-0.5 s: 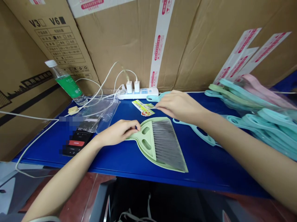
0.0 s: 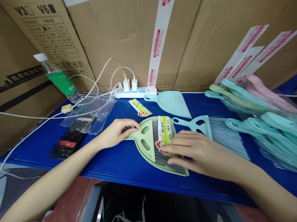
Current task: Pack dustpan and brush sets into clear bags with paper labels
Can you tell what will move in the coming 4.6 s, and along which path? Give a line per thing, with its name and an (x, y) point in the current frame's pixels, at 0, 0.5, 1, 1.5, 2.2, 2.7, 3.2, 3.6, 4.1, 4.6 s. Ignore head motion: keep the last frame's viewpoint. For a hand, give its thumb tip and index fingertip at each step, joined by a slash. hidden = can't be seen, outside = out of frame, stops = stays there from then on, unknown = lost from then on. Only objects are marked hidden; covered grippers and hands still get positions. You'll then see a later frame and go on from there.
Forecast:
green dustpan and brush set: (155, 142) (155, 143) (156, 146) (157, 146) (154, 138) (159, 129) (161, 127) (162, 126) (167, 120) (174, 115)
yellow paper label: (165, 134) (167, 140) (168, 145) (171, 145) (169, 137) (174, 128) (175, 126) (176, 125) (181, 121) (190, 116)
clear plastic bag: (91, 116) (91, 116) (91, 116) (91, 116) (91, 116) (91, 112) (91, 113) (90, 113) (92, 119) (95, 123)
left hand: (137, 129)/(139, 131) (138, 129)/(140, 131) (138, 130)/(141, 133) (141, 129)/(143, 131) (137, 123)/(139, 126) (109, 111)/(108, 105) (106, 118)/(104, 115) (107, 117)/(102, 117) (99, 118)/(103, 116) (104, 120)/(104, 114)
right hand: (169, 153)/(159, 150) (162, 162)/(156, 128) (164, 177)/(156, 132) (170, 141)/(165, 115) (167, 131)/(159, 112) (171, 125)/(165, 111) (173, 123)/(167, 110) (173, 122)/(168, 108) (178, 118)/(175, 103) (187, 112)/(185, 98)

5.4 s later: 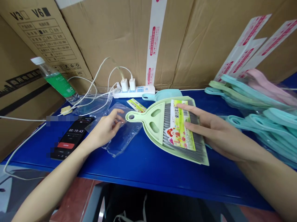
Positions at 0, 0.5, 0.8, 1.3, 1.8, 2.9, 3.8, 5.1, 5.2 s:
green dustpan and brush set: (166, 127) (158, 133) (155, 132) (158, 130) (159, 130) (153, 135) (138, 133) (134, 132) (134, 132)
yellow paper label: (180, 126) (171, 131) (168, 131) (171, 129) (172, 129) (167, 134) (150, 133) (143, 133) (143, 133)
clear plastic bag: (117, 129) (118, 127) (125, 130) (125, 137) (130, 137) (134, 136) (139, 138) stops
left hand: (120, 122)/(124, 115) (123, 118)/(123, 109) (131, 123)/(132, 113) (102, 119)/(104, 119) (114, 122)/(116, 126) (121, 126)/(116, 121) (106, 120)/(108, 117) (100, 118)/(106, 114) (100, 118)/(106, 114)
right hand: (177, 120)/(170, 104) (169, 127)/(162, 111) (167, 127)/(161, 112) (169, 125)/(164, 108) (171, 125)/(165, 108) (165, 129)/(158, 115) (166, 130)/(157, 120) (155, 146)/(148, 132) (155, 147)/(148, 131)

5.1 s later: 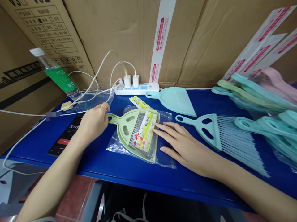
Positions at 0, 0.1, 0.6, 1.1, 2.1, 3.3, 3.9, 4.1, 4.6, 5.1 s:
green dustpan and brush set: (136, 131) (136, 131) (136, 131) (135, 131) (145, 134) (146, 133) (151, 132) stops
yellow paper label: (145, 131) (145, 131) (145, 131) (144, 131) (149, 139) (150, 140) (154, 142) stops
clear plastic bag: (142, 137) (142, 137) (143, 138) (142, 137) (153, 151) (152, 148) (158, 150) stops
left hand: (102, 115)/(107, 111) (102, 115)/(107, 111) (101, 115)/(107, 111) (110, 116)/(116, 114) (133, 155)/(141, 171) (115, 120)/(117, 120) (133, 129)/(132, 123) (133, 128)/(133, 121) (134, 126)/(135, 119) (133, 127)/(135, 119)
right hand: (159, 146)/(151, 131) (159, 147)/(151, 130) (164, 144)/(157, 128) (164, 145)/(158, 128) (173, 134)/(164, 122) (180, 142)/(164, 124) (183, 148)/(169, 126) (185, 146)/(169, 127) (183, 145)/(166, 132) (177, 144)/(170, 149)

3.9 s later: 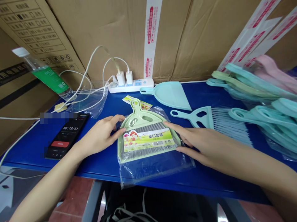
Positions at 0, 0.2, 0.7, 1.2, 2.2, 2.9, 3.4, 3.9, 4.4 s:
right hand: (177, 142)/(162, 122) (179, 141)/(163, 122) (176, 140)/(160, 128) (170, 140)/(164, 145) (168, 141)/(167, 148) (166, 141)/(167, 150) (168, 142)/(163, 149) (170, 140)/(161, 150) (166, 145)/(158, 146)

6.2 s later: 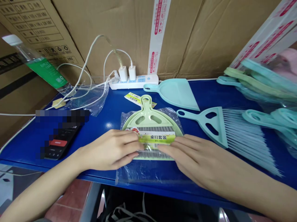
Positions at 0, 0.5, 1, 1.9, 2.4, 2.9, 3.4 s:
green dustpan and brush set: (149, 129) (149, 130) (149, 130) (150, 131) (151, 130) (155, 126) (156, 126)
yellow paper label: (151, 139) (151, 140) (151, 140) (150, 140) (152, 139) (155, 134) (154, 134)
left hand: (139, 153)/(141, 152) (137, 155)/(136, 157) (137, 156)/(136, 159) (135, 156)/(136, 162) (138, 156)/(138, 159) (141, 150)/(139, 152) (140, 151)/(137, 153)
right hand: (176, 151)/(161, 152) (175, 150)/(174, 163) (176, 151)/(173, 161) (166, 158)/(171, 163) (169, 155)/(170, 162) (174, 149)/(175, 157) (176, 146)/(175, 153)

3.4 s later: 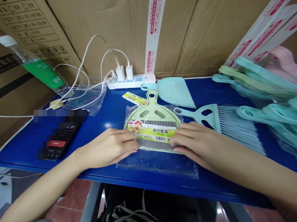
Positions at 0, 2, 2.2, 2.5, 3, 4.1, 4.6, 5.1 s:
clear plastic bag: (155, 142) (155, 142) (155, 142) (155, 141) (155, 139) (154, 130) stops
left hand: (138, 149)/(135, 151) (131, 148)/(131, 155) (125, 149)/(130, 155) (115, 152)/(128, 157) (121, 150)/(119, 156) (131, 135)/(130, 141) (132, 139)/(129, 146) (135, 134)/(124, 144)
right hand: (173, 142)/(172, 150) (196, 149)/(183, 162) unknown

